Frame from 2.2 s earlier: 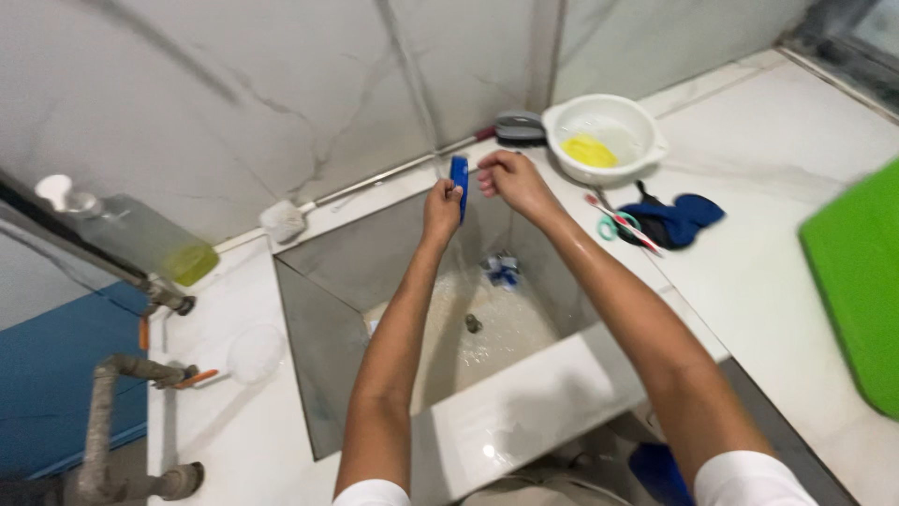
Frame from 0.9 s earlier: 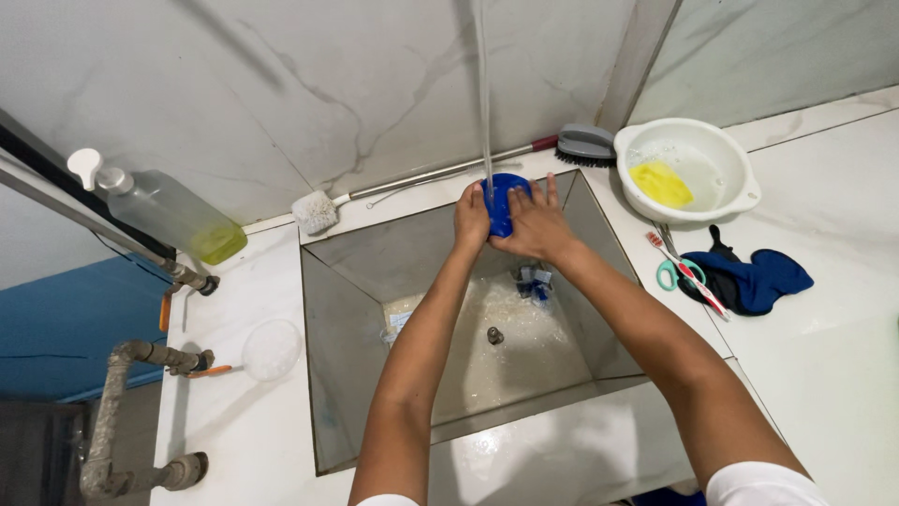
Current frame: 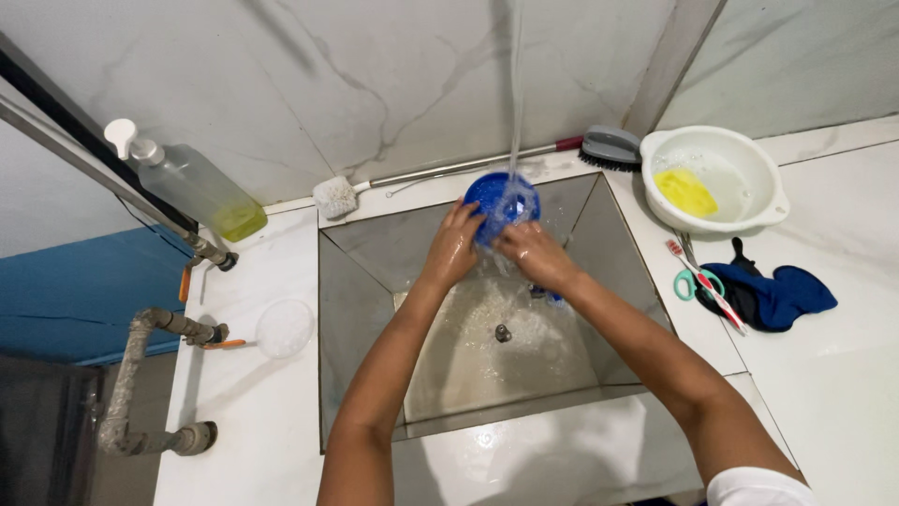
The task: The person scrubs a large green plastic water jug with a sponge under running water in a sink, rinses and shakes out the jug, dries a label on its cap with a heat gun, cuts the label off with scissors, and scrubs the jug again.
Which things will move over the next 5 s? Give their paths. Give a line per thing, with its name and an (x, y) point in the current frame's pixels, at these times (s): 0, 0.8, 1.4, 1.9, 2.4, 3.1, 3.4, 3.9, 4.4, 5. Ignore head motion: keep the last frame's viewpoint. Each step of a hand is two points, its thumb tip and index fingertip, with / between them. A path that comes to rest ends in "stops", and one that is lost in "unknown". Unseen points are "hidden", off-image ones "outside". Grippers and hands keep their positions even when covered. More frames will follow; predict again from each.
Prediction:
blue round jug cap: (501, 205) (510, 227) (583, 273) (718, 348) outside outside outside outside outside outside
left hand: (468, 236)/(482, 214) (499, 193)/(507, 194) (557, 256)/(552, 257) (741, 349)/(721, 338) outside outside outside outside outside outside
right hand: (513, 252)/(497, 241) (504, 172)/(491, 181) (674, 345)/(670, 324) outside outside unknown

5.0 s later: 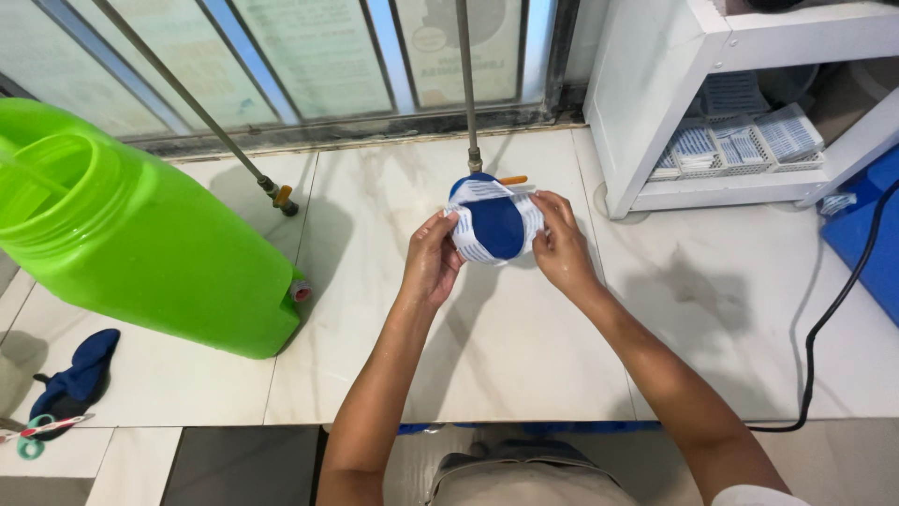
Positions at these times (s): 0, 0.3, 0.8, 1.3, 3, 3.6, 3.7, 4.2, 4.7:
blue round jug cap: (492, 221) (504, 216) (530, 221) (528, 213) (433, 198) (397, 195) (394, 196) (391, 201) (381, 196)
large printed shrink seal band: (473, 236) (483, 217) (511, 211) (509, 205) (438, 180) (394, 180) (389, 179) (384, 182) (380, 181)
red and black heat gun: (773, 4) (773, 4) (773, 4) (773, 4) (805, 126) (565, 247) (556, 249) (543, 249) (548, 242)
left hand: (454, 213)/(466, 210) (464, 209)/(479, 204) (501, 219)/(513, 211) (502, 218)/(512, 205) (428, 172)/(431, 160) (377, 176)/(376, 172) (373, 178)/(373, 173) (368, 180)/(366, 178) (368, 184)/(366, 179)
right hand: (541, 235)/(529, 198) (532, 217)/(526, 183) (547, 187)/(545, 175) (542, 187)/(528, 175) (774, 53)/(777, 35) (556, 297)/(553, 280) (548, 300)/(546, 285) (536, 301)/(536, 288) (540, 296)/(537, 281)

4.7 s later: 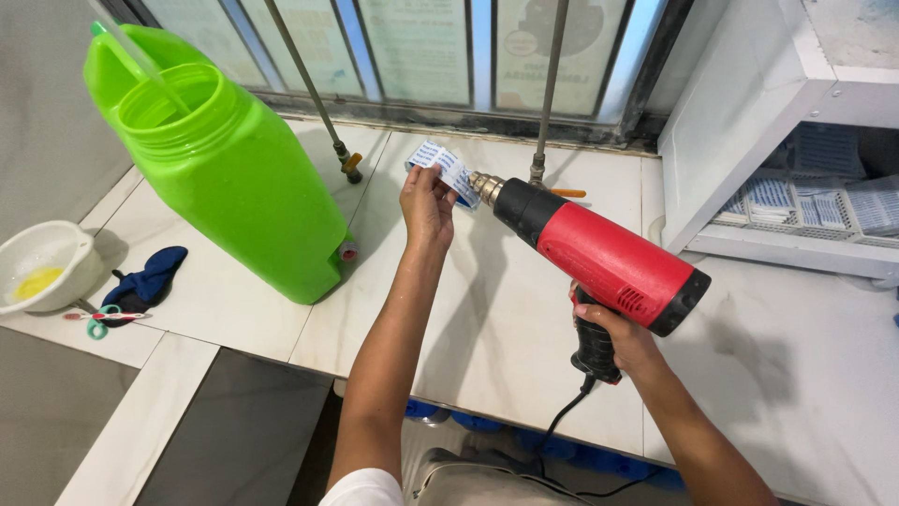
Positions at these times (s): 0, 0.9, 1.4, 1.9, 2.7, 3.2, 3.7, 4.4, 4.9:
blue round jug cap: (445, 183) (447, 174) (446, 173) (451, 164) (462, 173) (473, 193) (449, 195) (419, 197) (420, 183)
large printed shrink seal band: (448, 169) (449, 162) (447, 166) (451, 175) (424, 179) (435, 192) (449, 186) (421, 176) (424, 166)
red and black heat gun: (598, 257) (599, 255) (608, 250) (617, 268) (645, 247) (643, 231) (613, 240) (573, 259) (570, 272)
left hand: (436, 168)/(436, 163) (428, 165)/(437, 164) (422, 166)/(434, 164) (410, 166)/(422, 161) (413, 181)/(422, 165) (425, 196)/(436, 178) (415, 185)/(434, 180) (393, 195)/(416, 176) (401, 176)/(415, 163)
right hand: (577, 310)/(578, 295) (576, 311)/(575, 295) (584, 307)/(583, 289) (595, 321)/(593, 304) (630, 305)/(614, 293) (626, 287)/(608, 277) (596, 297)/(586, 283) (562, 312)/(565, 297) (566, 320)/(570, 308)

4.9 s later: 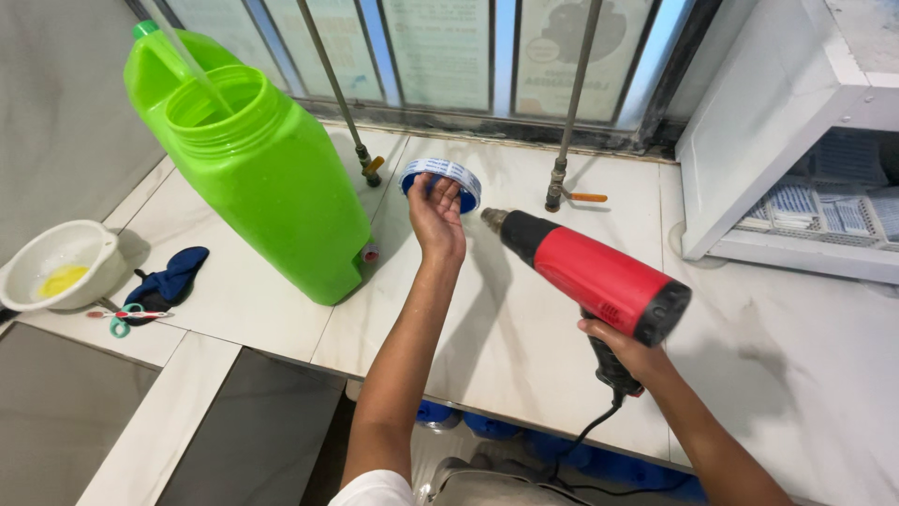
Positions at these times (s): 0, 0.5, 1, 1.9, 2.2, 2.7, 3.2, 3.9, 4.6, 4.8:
blue round jug cap: (441, 187) (448, 172) (451, 198) (413, 267) stops
large printed shrink seal band: (445, 170) (476, 164) (441, 164) (421, 291) stops
red and black heat gun: (590, 275) (630, 256) (600, 233) (599, 250) (860, 270) outside outside (768, 226) outside outside
small printed shrink seal: hidden hidden hidden hidden hidden hidden hidden (515, 184) (143, 39) (166, 34)
left hand: (420, 180)/(433, 168) (473, 216)/(475, 198) (459, 246)/(474, 230) (396, 263)/(386, 270) (550, 232)/(551, 214) (808, 216)/(805, 214) (825, 196)/(837, 182) (513, 187)/(504, 187) (137, 9)/(147, 21) (165, 12)/(173, 24)
right hand: (582, 324)/(587, 311) (607, 313)/(607, 298) (582, 290)/(581, 274) (594, 301)/(579, 276) (805, 333)/(796, 291) outside outside (735, 289)/(700, 249) (424, 29)/(409, 32) (410, 25)/(399, 32)

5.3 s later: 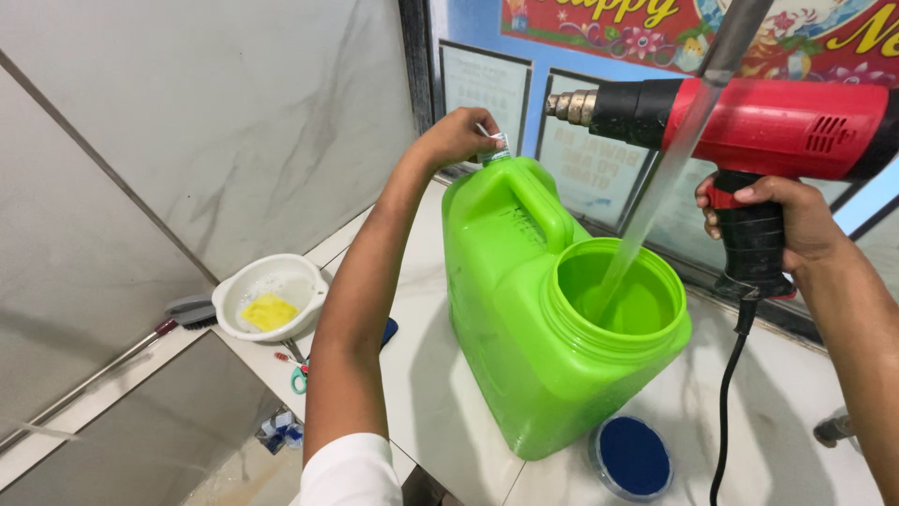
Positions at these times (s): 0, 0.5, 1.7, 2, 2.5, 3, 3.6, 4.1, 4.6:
red and black heat gun: (751, 129) (708, 125) (721, 127) outside outside hidden hidden hidden hidden
left hand: (506, 144)/(497, 136) (493, 159)/(488, 124) (403, 153)/(395, 124) (679, 390)/(715, 376) outside (784, 468)/(794, 459) outside outside outside
right hand: (749, 195)/(706, 193) (714, 198)/(689, 186) (715, 201)/(692, 182) outside outside outside outside outside outside

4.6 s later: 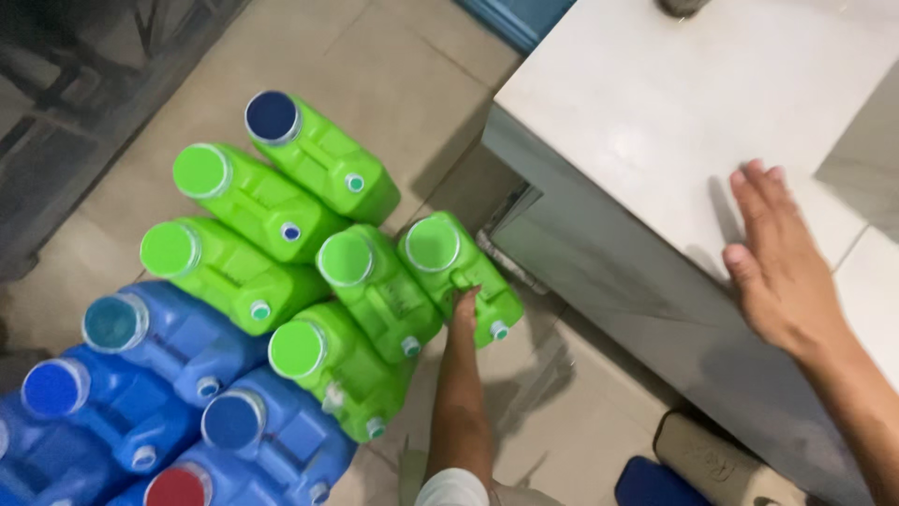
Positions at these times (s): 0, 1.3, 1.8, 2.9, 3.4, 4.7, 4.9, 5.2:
green water jug with green cap: (461, 278) outside (840, 243) (836, 294) stops
right hand: (723, 242)/(737, 170) outside outside outside outside outside outside outside

